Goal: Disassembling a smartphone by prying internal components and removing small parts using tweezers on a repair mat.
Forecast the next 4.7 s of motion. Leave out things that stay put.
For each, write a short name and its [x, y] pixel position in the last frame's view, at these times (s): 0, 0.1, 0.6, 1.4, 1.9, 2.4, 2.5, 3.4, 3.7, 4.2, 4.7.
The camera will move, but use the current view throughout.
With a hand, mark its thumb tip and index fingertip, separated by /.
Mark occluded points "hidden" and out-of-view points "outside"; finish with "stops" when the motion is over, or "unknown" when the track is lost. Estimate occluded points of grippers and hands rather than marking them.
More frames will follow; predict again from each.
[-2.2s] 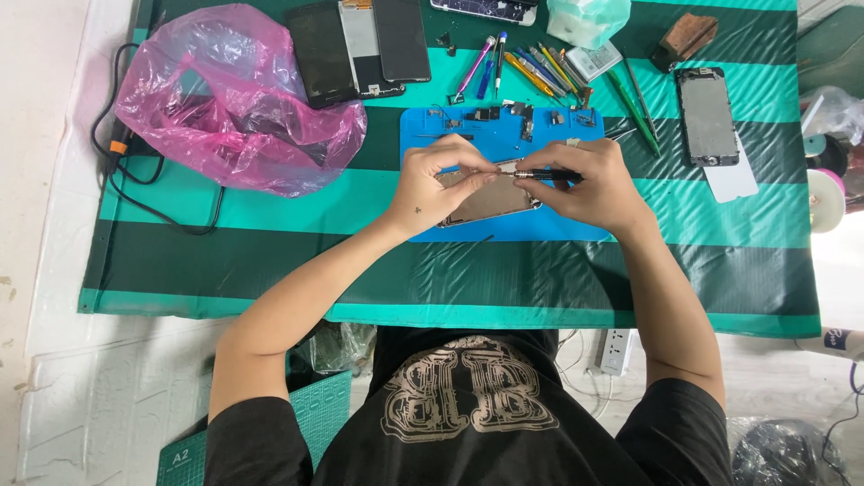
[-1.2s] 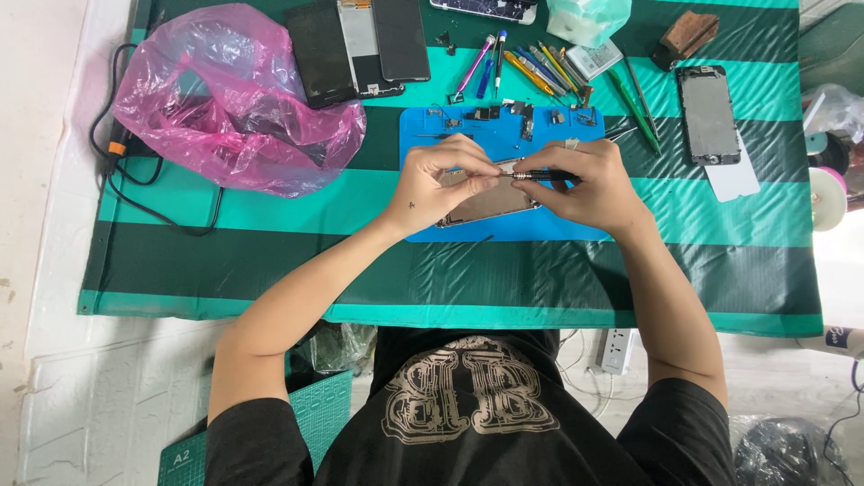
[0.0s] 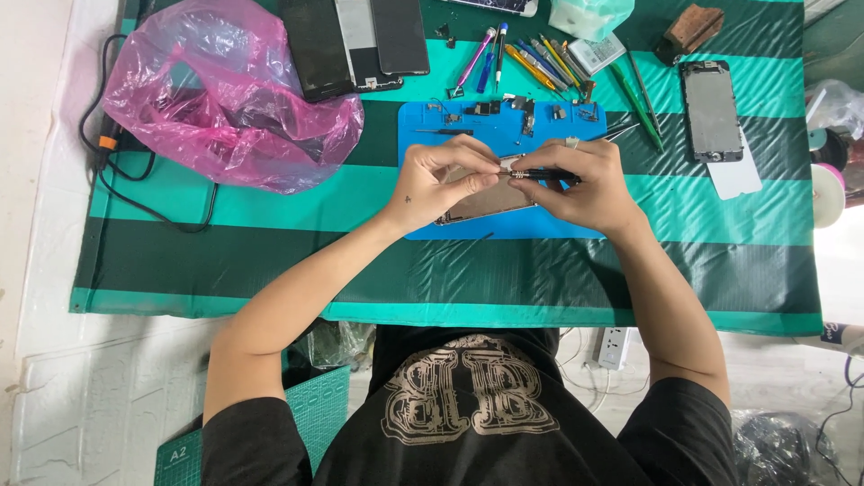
black precision screwdriver: [537, 173] [536, 173] [533, 172] [545, 166] [554, 173] [546, 167] [544, 163] [542, 156] stops
left hand: [498, 181]/[499, 172] [498, 179]/[501, 170] [496, 172]/[498, 163] [496, 177]/[502, 153] [491, 216]/[489, 151] [478, 153]/[490, 129] stops
right hand: [511, 180]/[509, 172] [510, 175]/[505, 169] [506, 171]/[503, 166] [520, 164]/[517, 155] [539, 172]/[534, 161] [527, 165]/[525, 152] [525, 163]/[527, 149] [521, 144]/[524, 138] stops

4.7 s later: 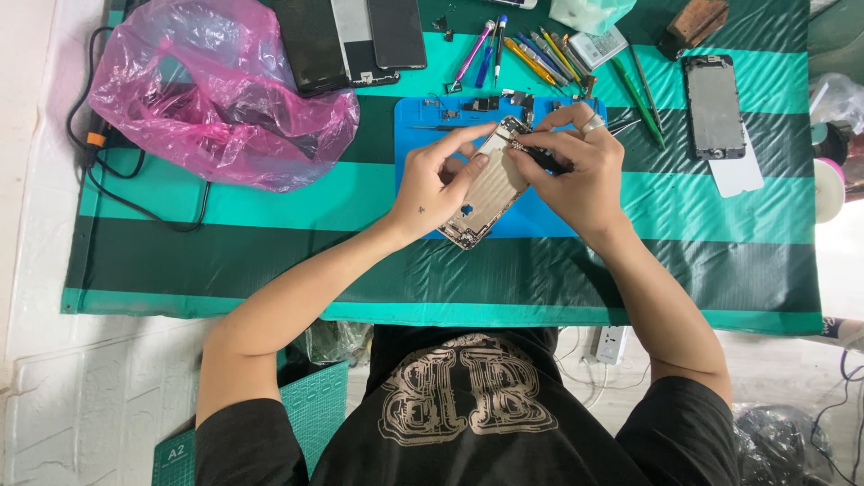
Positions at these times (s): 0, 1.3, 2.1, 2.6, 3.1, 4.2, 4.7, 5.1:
black precision screwdriver: [539, 157] [530, 158] [527, 165] stops
left hand: [479, 157]/[492, 128] [475, 153]/[494, 139] [480, 148]/[487, 150] [481, 151]/[488, 152] stops
right hand: [519, 144]/[522, 138] [513, 149]/[517, 144] [508, 160]/[507, 155] [510, 157]/[510, 153] [509, 159]/[510, 155] stops

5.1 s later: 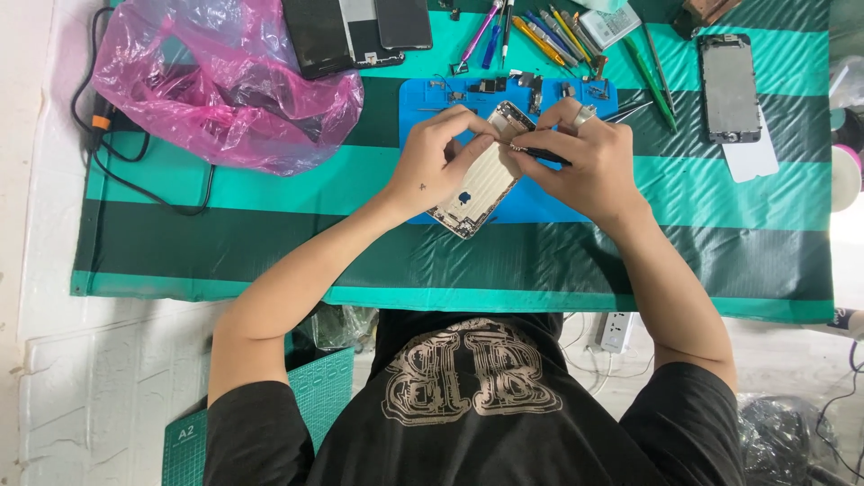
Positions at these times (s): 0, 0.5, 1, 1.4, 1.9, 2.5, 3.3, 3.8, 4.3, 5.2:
left hand: [488, 131]/[498, 137] [490, 130]/[502, 134] [488, 129]/[500, 131] [490, 130]/[500, 133] [490, 128]/[500, 131] [484, 129]/[496, 132] [482, 129]/[499, 128] [486, 131]/[500, 126] [481, 131]/[491, 106] [492, 142]/[498, 118]

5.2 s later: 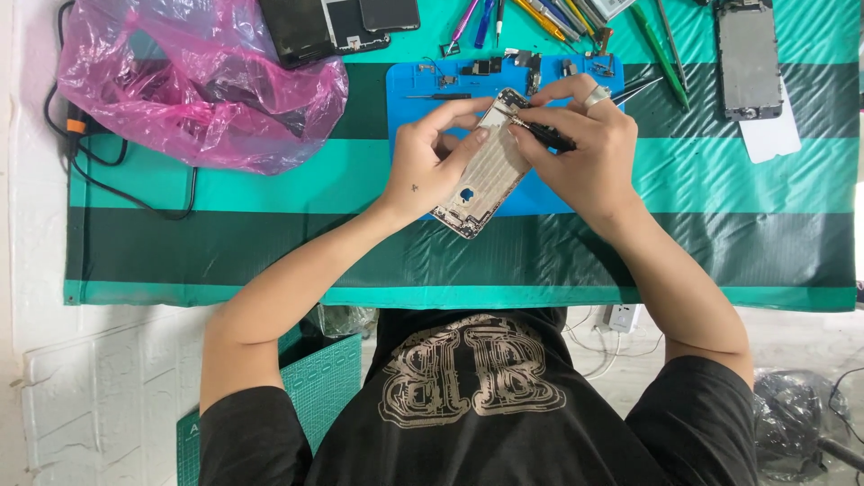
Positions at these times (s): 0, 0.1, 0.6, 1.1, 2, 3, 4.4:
left hand: [484, 133]/[491, 105] [485, 132]/[492, 104] [487, 134]/[492, 104] [487, 134]/[492, 104] [487, 133]/[491, 104] [483, 131]/[493, 106] [468, 129]/[474, 94]

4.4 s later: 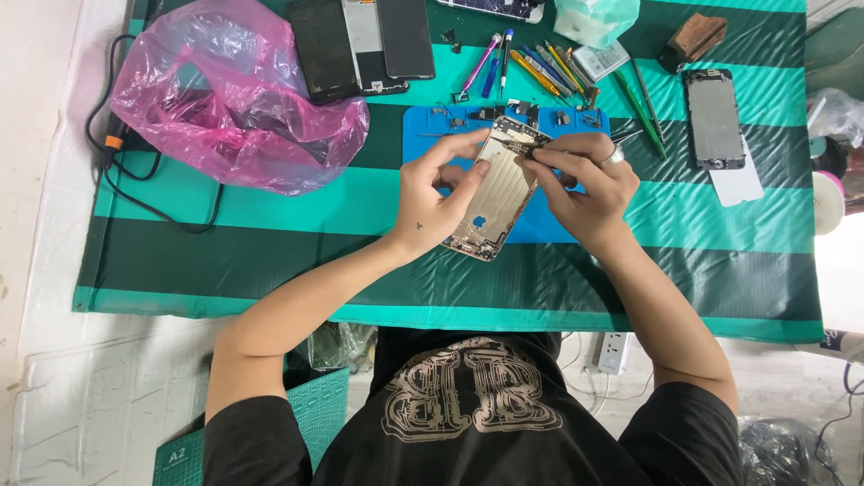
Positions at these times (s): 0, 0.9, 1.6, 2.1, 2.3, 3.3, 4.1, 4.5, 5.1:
black precision screwdriver: [544, 157] [553, 155] [546, 158] [548, 157] [544, 158] [545, 157] [544, 157] [543, 156] [568, 136]
right hand: [532, 155]/[534, 155] [550, 157]/[572, 134] [570, 155]/[580, 127] [553, 157]/[590, 117] [564, 156]/[585, 119] [562, 156]/[587, 113] [565, 149]/[583, 113] [564, 147]/[579, 108] [593, 127]/[621, 83]

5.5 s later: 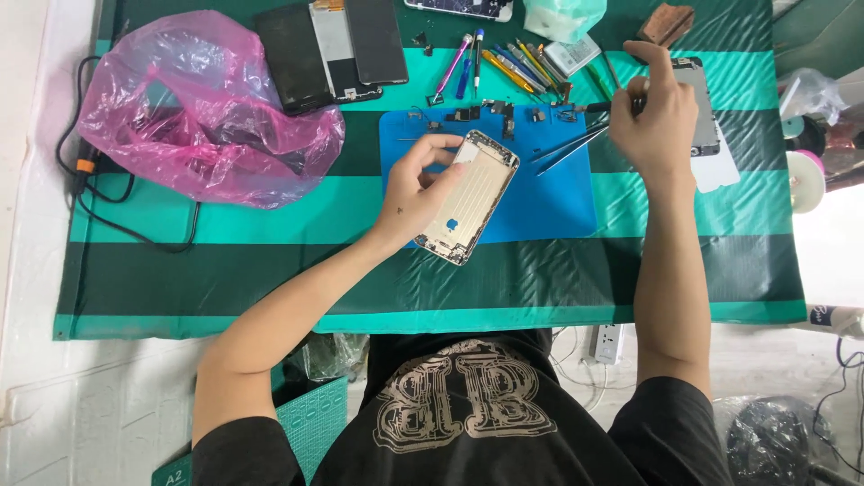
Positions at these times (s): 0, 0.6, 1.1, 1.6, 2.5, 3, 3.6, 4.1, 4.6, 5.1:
black precision screwdriver: [602, 107] [601, 105] [592, 110] [589, 113] [589, 111] [589, 112] [588, 112] [592, 111] [591, 111] [579, 119]
left hand: [463, 165]/[462, 145] [471, 176]/[473, 155] [468, 186]/[473, 158] [465, 189]/[472, 160] [470, 191]/[472, 154] [467, 188]/[466, 152] [486, 235]/[481, 156] [478, 222]/[476, 157] [476, 218]/[473, 148] [485, 209]/[476, 155]
right hand: [627, 90]/[628, 52] [620, 89]/[625, 50] [616, 95]/[623, 51] [614, 102]/[620, 52] [611, 96]/[619, 51] [610, 98]/[620, 52] [612, 99]/[620, 52] [614, 98]/[624, 50] [615, 99]/[624, 52] [596, 100]/[597, 50]

